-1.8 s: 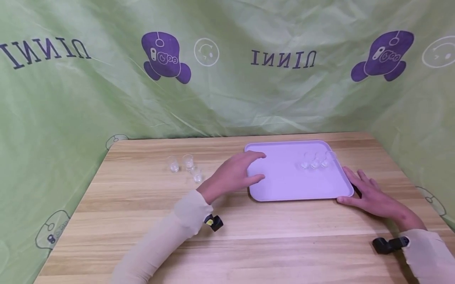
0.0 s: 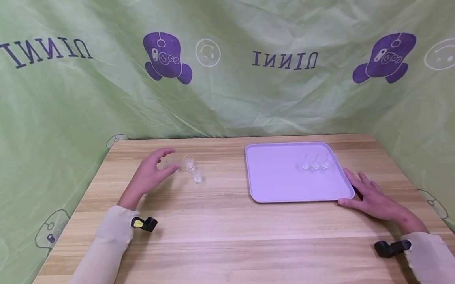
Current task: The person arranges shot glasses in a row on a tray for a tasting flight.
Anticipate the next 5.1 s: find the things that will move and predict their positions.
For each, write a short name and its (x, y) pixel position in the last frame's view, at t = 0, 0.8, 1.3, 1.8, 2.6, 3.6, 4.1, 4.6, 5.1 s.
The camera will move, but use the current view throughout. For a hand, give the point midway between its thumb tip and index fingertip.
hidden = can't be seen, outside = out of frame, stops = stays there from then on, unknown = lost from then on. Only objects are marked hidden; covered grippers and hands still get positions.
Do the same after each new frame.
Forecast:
clear shot glass: (173, 163) (173, 163) (173, 163) (173, 163) (171, 162) (180, 151) (202, 151) (227, 159) (252, 167)
left hand: (175, 158) (173, 163) (173, 163) (172, 164) (171, 163) (182, 153) (204, 155) (230, 163) (252, 171)

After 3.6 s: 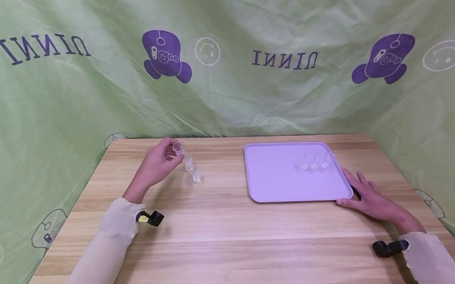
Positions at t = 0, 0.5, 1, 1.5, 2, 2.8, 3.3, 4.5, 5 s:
clear shot glass: (179, 150) (201, 151) (226, 159) (252, 166) (269, 168) (284, 165) (288, 163) (295, 161) (295, 161)
left hand: (181, 152) (203, 155) (229, 163) (252, 170) (270, 171) (286, 167) (289, 164) (295, 165) (296, 166)

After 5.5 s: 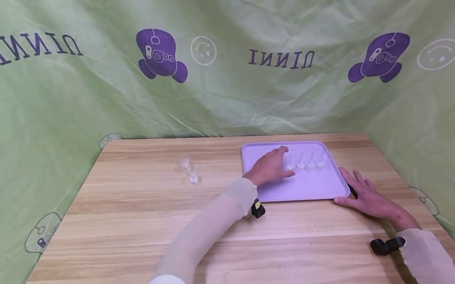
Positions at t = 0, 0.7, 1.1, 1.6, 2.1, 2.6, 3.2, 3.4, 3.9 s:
left hand: (292, 162) (272, 161) (231, 162) (195, 152) (179, 152) (183, 157) stops

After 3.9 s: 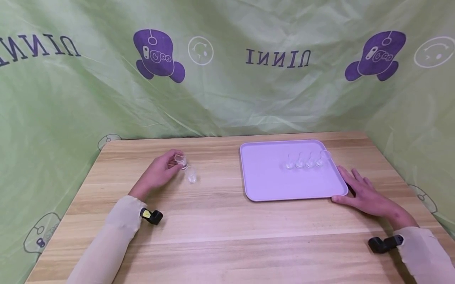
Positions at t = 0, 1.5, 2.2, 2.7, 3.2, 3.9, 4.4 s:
clear shot glass: (181, 161) (190, 152) (212, 153) (228, 154) (243, 158) (265, 161) (274, 162)
left hand: (182, 160) (192, 151) (214, 154) (231, 156) (244, 160) (268, 165) (276, 165)

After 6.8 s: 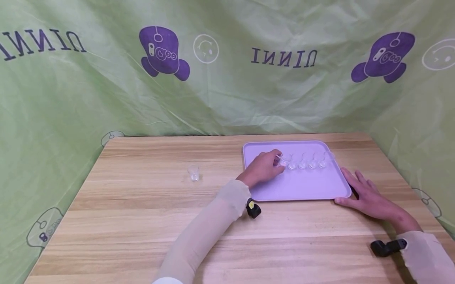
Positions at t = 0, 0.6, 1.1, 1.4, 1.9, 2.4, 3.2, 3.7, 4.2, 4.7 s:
clear shot glass: (194, 174) (194, 174) (194, 174) (194, 174) (194, 174) (194, 174) (194, 174) (194, 171) (195, 171) (201, 168)
left hand: (284, 162) (275, 159) (260, 162) (252, 163) (233, 164) (217, 164) (199, 166) (196, 170) (198, 171) (205, 169)

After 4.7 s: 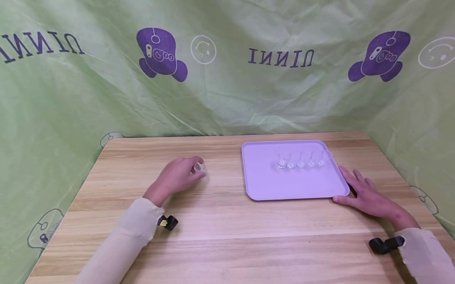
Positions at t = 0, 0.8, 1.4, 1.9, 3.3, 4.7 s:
clear shot glass: (200, 168) (223, 160) (244, 156) (253, 157) (266, 157) (272, 160)
left hand: (204, 169) (230, 160) (248, 156) (257, 158) (271, 158) (276, 159)

